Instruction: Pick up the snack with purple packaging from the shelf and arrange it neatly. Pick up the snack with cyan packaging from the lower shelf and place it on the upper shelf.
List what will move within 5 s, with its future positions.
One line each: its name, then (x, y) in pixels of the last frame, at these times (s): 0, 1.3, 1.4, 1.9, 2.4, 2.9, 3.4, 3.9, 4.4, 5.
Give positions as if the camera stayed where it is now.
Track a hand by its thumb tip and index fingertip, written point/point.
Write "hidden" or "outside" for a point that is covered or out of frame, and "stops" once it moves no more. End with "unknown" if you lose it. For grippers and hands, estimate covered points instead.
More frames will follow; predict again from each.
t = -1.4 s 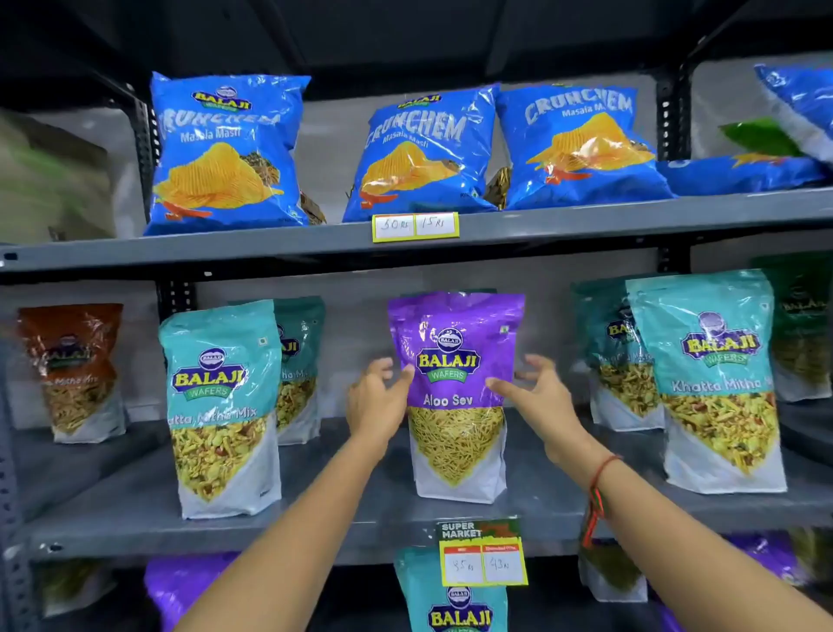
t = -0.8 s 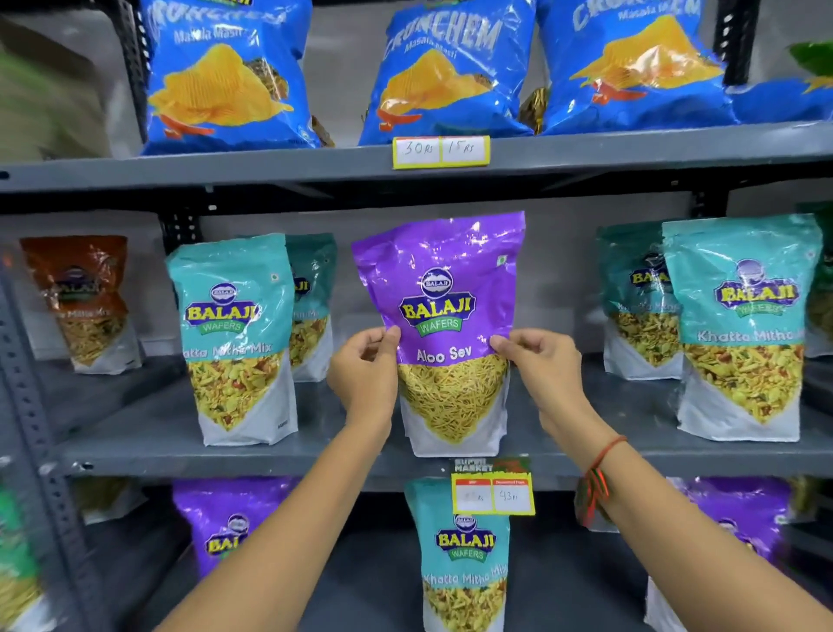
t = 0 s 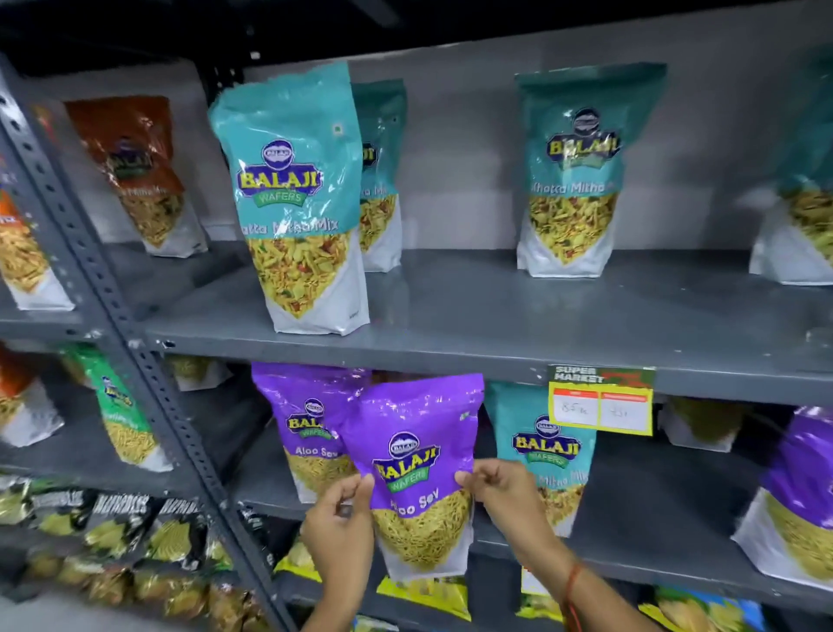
purple Balaji Aloo Sev pouch: (416, 480) (494, 423) stops
cyan Balaji Khatta Mitha pouch: (547, 463) (544, 464) (545, 465) (574, 550) (595, 310) (555, 218) (548, 224) (568, 224) (587, 220) (602, 208)
left hand: (368, 478)/(367, 480) (511, 463)/(502, 471) (508, 461)/(499, 479) (519, 550)/(506, 540) (516, 299)/(514, 321) (506, 185)/(503, 195) (521, 298)/(473, 241) (559, 331)/(531, 288) (581, 327)/(541, 277) (397, 356)/(400, 350)
right hand: (453, 474)/(469, 498) (584, 462)/(583, 454) (584, 463)/(582, 467) (629, 543)/(632, 560) (700, 282)/(701, 298) (633, 190)/(629, 200) (582, 300)/(594, 253) (588, 340)/(591, 270) (608, 333)/(625, 258) (479, 416)/(481, 386)

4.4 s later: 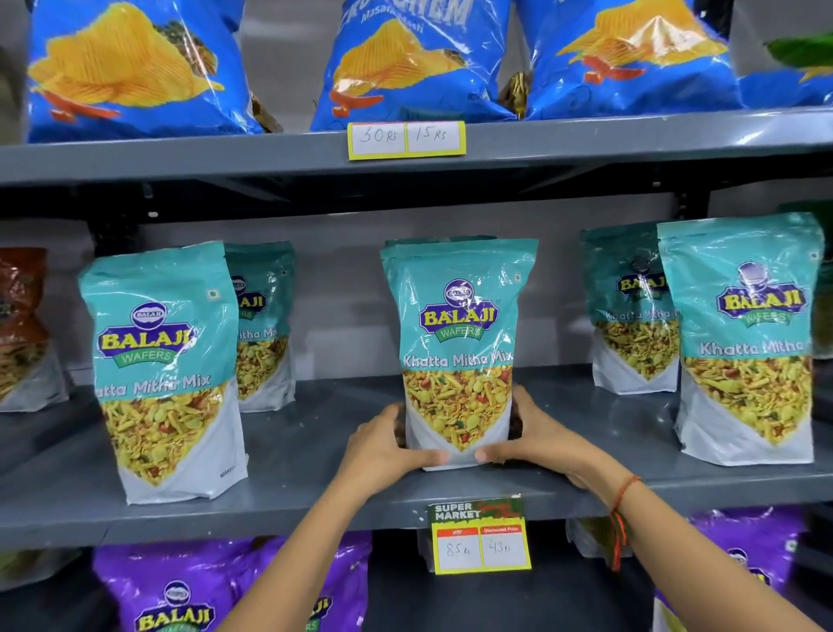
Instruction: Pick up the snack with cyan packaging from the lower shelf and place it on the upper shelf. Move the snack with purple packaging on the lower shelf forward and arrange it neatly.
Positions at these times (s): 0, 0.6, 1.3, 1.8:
purple Balaji Aloo Sev pouch: (332, 602) (332, 602) outside (405, 616)
left hand: (451, 460)/(418, 410) (268, 518)/(271, 510) outside outside
right hand: (475, 463)/(486, 387) (349, 582)/(349, 546) outside outside

